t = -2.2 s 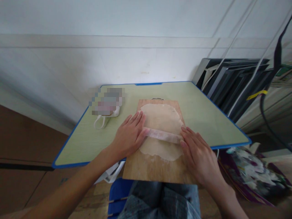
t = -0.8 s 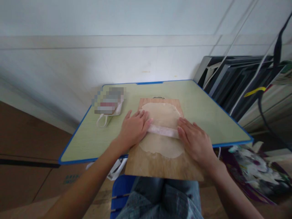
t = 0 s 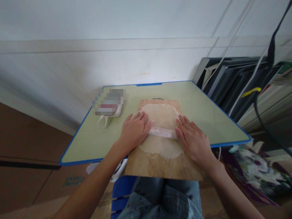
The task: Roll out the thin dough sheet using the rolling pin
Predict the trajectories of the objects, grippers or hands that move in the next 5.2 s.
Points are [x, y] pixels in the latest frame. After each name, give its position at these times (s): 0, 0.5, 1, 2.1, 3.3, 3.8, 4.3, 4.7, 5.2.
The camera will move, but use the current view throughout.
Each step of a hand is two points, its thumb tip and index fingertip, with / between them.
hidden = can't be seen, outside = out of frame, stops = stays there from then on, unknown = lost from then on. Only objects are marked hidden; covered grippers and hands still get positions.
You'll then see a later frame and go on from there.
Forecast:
floured wooden rolling pin: [162, 133] [161, 138] [162, 147] [159, 155] [174, 131] [175, 129] [176, 129] [181, 123] [180, 125]
left hand: [150, 121]/[148, 115] [146, 132]/[146, 122] [143, 143]/[146, 132] [139, 159]/[142, 140] [171, 109]/[168, 110] [174, 105]/[170, 108] [171, 109]/[169, 109] [184, 102]/[177, 105] [180, 104]/[174, 107]
right hand: [177, 130]/[176, 121] [177, 139]/[175, 130] [179, 151]/[177, 140] [181, 163]/[177, 150] [186, 145]/[186, 134] [185, 141]/[186, 130] [184, 140]/[184, 130] [188, 134]/[190, 126] [186, 136]/[186, 127]

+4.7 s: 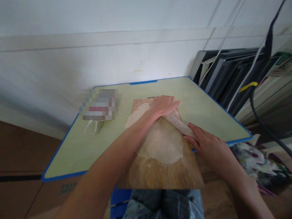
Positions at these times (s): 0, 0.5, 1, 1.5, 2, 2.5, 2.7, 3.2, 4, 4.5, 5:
floured wooden rolling pin: [178, 124] [177, 127] [180, 123] [182, 118] [181, 118] [182, 119] [177, 120] [171, 138] [147, 126] [158, 127] [153, 126]
left hand: [180, 101]/[173, 104] [176, 104]/[170, 106] [182, 97]/[173, 105] [189, 91]/[180, 100] [189, 92]/[180, 99] [188, 96]/[180, 99] [180, 104]/[174, 103] [161, 154]/[160, 137] [139, 142]/[140, 126] [158, 152]/[160, 134] [147, 149]/[151, 130]
right hand: [186, 136]/[187, 127] [184, 139]/[184, 128] [187, 135]/[187, 127] [191, 130]/[191, 124] [190, 131]/[190, 123] [190, 132]/[190, 123] [186, 136]/[184, 123] [181, 134]/[178, 118] [129, 109]/[130, 102] [148, 112]/[144, 106] [141, 110]/[136, 102]

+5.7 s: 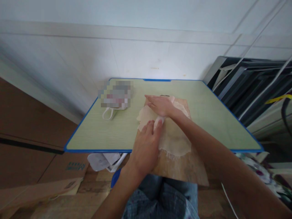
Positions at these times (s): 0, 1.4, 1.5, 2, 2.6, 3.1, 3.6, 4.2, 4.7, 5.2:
floured wooden rolling pin: [160, 120] [161, 115] [161, 115] [175, 120] [171, 122] [170, 124] [162, 121] [169, 123] [170, 124] [160, 122]
thin dough sheet: [166, 127] [167, 126] [167, 127] [172, 129] stops
left hand: [153, 141]/[161, 121] [150, 141]/[161, 124] [152, 141]/[162, 125] [170, 148]/[175, 136] [167, 148]/[174, 131] [166, 153]/[176, 136] [160, 148]/[165, 127] [165, 155]/[177, 140] [168, 159]/[180, 146] [166, 155]/[176, 143]
right hand: [148, 103]/[143, 97] [182, 122]/[185, 104] [184, 122]/[186, 104] [190, 110]/[188, 101] [157, 102]/[154, 96] [158, 101]/[156, 95] [146, 97]/[146, 89] [159, 100]/[156, 93] [162, 101]/[158, 95] [145, 96]/[142, 89]

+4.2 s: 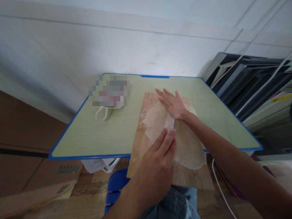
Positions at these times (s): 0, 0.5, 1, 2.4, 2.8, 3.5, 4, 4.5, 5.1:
floured wooden rolling pin: [170, 123] [171, 124] [160, 122] [156, 124] [165, 124] [162, 123] [159, 125] [150, 125] [148, 125]
left hand: [168, 159]/[179, 142] [171, 164]/[183, 148] [168, 160]/[179, 146] [169, 163]/[183, 154] [171, 165]/[188, 160] [169, 163]/[187, 155] [167, 164]/[185, 157] [166, 161]/[179, 156] [166, 161]/[180, 158]
right hand: [158, 98]/[155, 90] [162, 99]/[156, 92] [143, 94]/[140, 86] [131, 99]/[131, 91] [156, 100]/[154, 91] [155, 100]/[152, 92] [148, 100]/[146, 93] [130, 99]/[133, 89] [129, 99]/[132, 90]

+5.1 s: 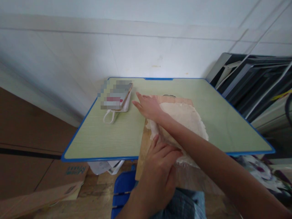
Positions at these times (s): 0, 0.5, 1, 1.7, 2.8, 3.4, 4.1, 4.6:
floured wooden rolling pin: [154, 127] [162, 127] [159, 128] [160, 128] [150, 131] [149, 131] [152, 130] [165, 120]
left hand: [174, 163]/[188, 160] [175, 165]/[191, 162] [174, 165]/[189, 162] [175, 165]/[189, 165] [165, 158]/[179, 163] [164, 159]/[179, 163] [164, 159]/[179, 161] [154, 141]/[164, 125]
right hand: [135, 101]/[138, 93] [154, 100]/[152, 96] [146, 102]/[145, 98] [151, 101]/[148, 100] [136, 103]/[130, 101] [130, 105]/[131, 106] [140, 106]/[138, 103] [171, 109]/[167, 108]

